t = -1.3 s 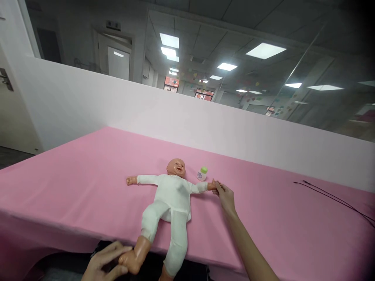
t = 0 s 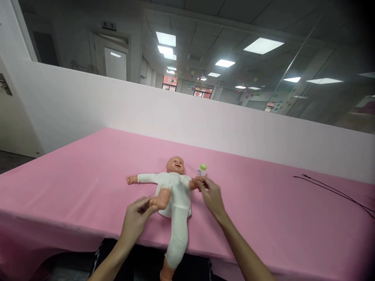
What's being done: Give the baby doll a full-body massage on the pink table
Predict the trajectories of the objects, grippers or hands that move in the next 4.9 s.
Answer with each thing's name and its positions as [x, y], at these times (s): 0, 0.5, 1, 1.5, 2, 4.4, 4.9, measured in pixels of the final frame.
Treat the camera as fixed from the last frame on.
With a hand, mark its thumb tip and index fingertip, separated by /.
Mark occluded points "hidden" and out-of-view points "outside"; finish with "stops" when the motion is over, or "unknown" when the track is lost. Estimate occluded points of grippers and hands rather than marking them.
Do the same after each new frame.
left hand: [159, 205]/[159, 203] [150, 239]/[150, 232] [153, 236]/[154, 229] [156, 209]/[157, 206] [146, 246]/[147, 240] unknown
right hand: [197, 181]/[194, 181] [214, 174]/[211, 177] [208, 174]/[206, 175] [206, 175]/[203, 177] [214, 177]/[212, 180] [197, 241]/[194, 252] unknown

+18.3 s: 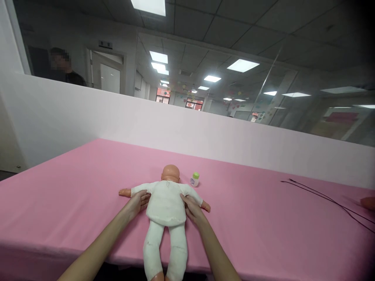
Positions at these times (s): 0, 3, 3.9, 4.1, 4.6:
left hand: [149, 189]/[152, 193] [167, 182]/[187, 182] [174, 196]/[180, 187] [176, 191]/[183, 191] [165, 185]/[165, 187]
right hand: [181, 192]/[177, 195] [169, 182]/[173, 170] [155, 203]/[159, 181] [174, 180]/[172, 175] [173, 184]/[172, 186]

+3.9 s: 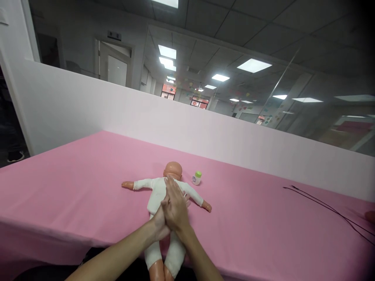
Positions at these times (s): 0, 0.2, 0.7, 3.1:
left hand: [177, 193]/[183, 184] [179, 189]/[186, 188] [167, 182]/[167, 184] [165, 201]/[164, 207]
right hand: [159, 199]/[163, 178] [177, 177]/[175, 172] [175, 182]/[174, 183] [173, 202]/[170, 205]

